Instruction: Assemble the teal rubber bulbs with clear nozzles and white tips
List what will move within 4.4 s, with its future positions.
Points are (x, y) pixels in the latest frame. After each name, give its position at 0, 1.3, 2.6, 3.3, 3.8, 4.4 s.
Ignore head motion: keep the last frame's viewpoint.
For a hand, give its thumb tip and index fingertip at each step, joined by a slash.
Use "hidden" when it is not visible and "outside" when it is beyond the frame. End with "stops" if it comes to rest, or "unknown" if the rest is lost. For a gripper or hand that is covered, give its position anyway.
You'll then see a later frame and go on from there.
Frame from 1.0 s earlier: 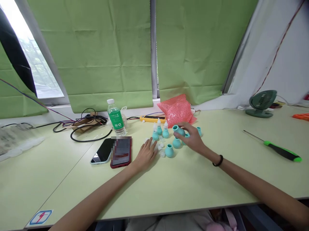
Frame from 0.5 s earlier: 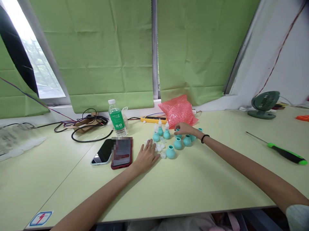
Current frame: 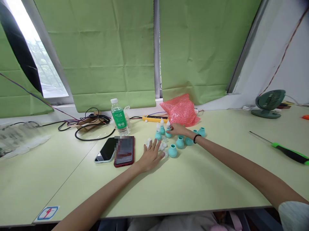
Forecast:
teal rubber bulb: (168, 134) (175, 167) (175, 164) stops
clear plastic nozzle: (168, 127) (165, 157) (170, 151) stops
small white tip: (168, 123) (150, 143) hidden hidden hidden hidden
left hand: (164, 154)/(161, 140) (159, 142)/(156, 146) (165, 154)/(167, 153) (166, 154)/(168, 156) (168, 154)/(167, 154) (166, 151)/(168, 150)
right hand: (168, 129)/(173, 131) (168, 163)/(169, 166) (170, 154)/(169, 160) (169, 155)/(169, 160) (169, 157)/(169, 162) (170, 157)/(172, 160)

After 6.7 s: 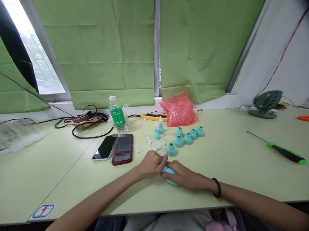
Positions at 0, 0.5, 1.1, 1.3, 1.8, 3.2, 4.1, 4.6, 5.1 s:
teal rubber bulb: (170, 175) (167, 179) (171, 162) (174, 143) (172, 133) stops
teal rubber bulb: (161, 129) (161, 129) (161, 129) (161, 129) (161, 129) (169, 162) (171, 160) stops
clear plastic nozzle: (161, 122) (161, 122) (161, 122) (161, 122) (161, 122) (162, 158) (166, 148) stops
small white tip: (161, 118) (161, 118) (161, 118) (161, 118) (161, 118) (158, 156) hidden hidden hidden
left hand: (167, 158)/(159, 170) (167, 154)/(159, 168) (162, 155)/(165, 151) (161, 156)/(166, 151) (163, 157)/(165, 152) (164, 148)/(155, 160) (164, 151)/(164, 148) (165, 151)/(167, 152) (163, 153)/(166, 153)
right hand: (163, 175)/(163, 177) (164, 181)/(165, 179) (165, 164)/(166, 161) (168, 143)/(168, 140) (168, 134)/(169, 130) (161, 162)/(161, 160) (170, 144)/(166, 153) stops

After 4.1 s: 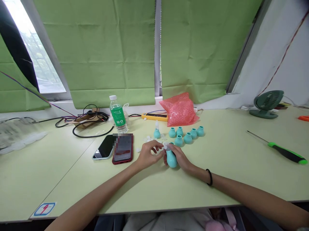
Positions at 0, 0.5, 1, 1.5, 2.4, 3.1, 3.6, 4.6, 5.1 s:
teal rubber bulb: (171, 159) (172, 161) (172, 161) (173, 161) (174, 161) (170, 163) (173, 165) (205, 118) (188, 129)
clear plastic nozzle: (167, 147) (167, 148) (168, 148) (168, 149) (167, 151) (164, 160) (157, 149) hidden hidden
left hand: (164, 151)/(164, 148) (165, 151)/(167, 152) (164, 152)/(166, 152) (165, 151)/(166, 152) (156, 144)/(159, 144) (170, 158)/(161, 168) (160, 142)/(153, 153) (166, 157)/(167, 145) (166, 157)/(167, 145)
right hand: (170, 144)/(166, 152) (170, 145)/(165, 154) (170, 144)/(166, 154) (168, 146)/(167, 154) (165, 154)/(167, 157) (164, 165)/(168, 170) (165, 165)/(174, 170) (202, 113)/(201, 113) (184, 125)/(187, 124)

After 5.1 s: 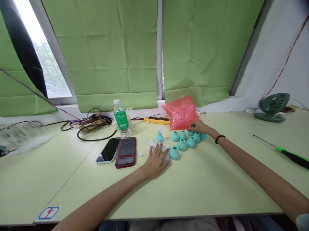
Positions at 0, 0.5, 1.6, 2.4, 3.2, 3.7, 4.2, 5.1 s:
teal rubber bulb: (160, 138) (160, 138) (179, 178) (183, 179) (178, 173) (180, 176) (186, 173) (181, 177)
clear plastic nozzle: (160, 130) (160, 129) (171, 168) (178, 161) (178, 159) (178, 160) (175, 157) (173, 167)
small white tip: (160, 126) (160, 126) (164, 158) hidden hidden hidden hidden hidden
right hand: (187, 129)/(190, 127) (158, 132)/(160, 128) (170, 178)/(174, 181) (173, 176)/(175, 174) (172, 168)/(171, 167) (172, 171)/(173, 168) (178, 172)/(175, 168) (170, 180)/(175, 180)

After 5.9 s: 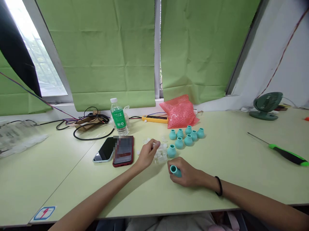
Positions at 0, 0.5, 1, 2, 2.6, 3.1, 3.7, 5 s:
teal rubber bulb: (176, 171) (182, 136) (165, 131) stops
teal rubber bulb: (171, 151) (171, 151) (171, 151) (172, 144) (178, 142) stops
teal rubber bulb: (179, 143) (179, 143) (179, 143) (179, 141) (180, 133) stops
clear plastic nozzle: (157, 149) (175, 164) stops
left hand: (159, 142)/(159, 147) (166, 159)/(164, 143) (164, 156)/(163, 144) (167, 143)/(166, 138) (163, 138)/(163, 137) (159, 154)/(158, 143) (162, 157)/(159, 143) unknown
right hand: (173, 175)/(176, 176) (179, 136)/(177, 136) (163, 127)/(165, 126) (172, 139)/(172, 137) (174, 124)/(175, 121) (166, 174)/(160, 155) (163, 161)/(160, 152) (161, 162)/(157, 157)

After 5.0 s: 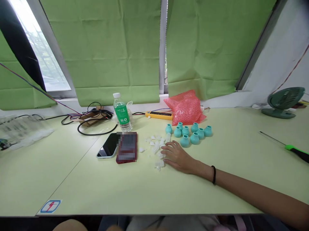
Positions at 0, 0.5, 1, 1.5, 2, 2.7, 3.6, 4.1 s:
clear plastic nozzle: (159, 165) (159, 165) (159, 165) (163, 154) (161, 152) hidden hidden hidden
right hand: (166, 160)/(161, 155) (170, 164)/(167, 158) (173, 157)/(171, 153) (173, 157)/(171, 151) (172, 159)/(167, 153) (174, 161)/(170, 157) (176, 159)/(172, 155) (176, 160)/(171, 154)

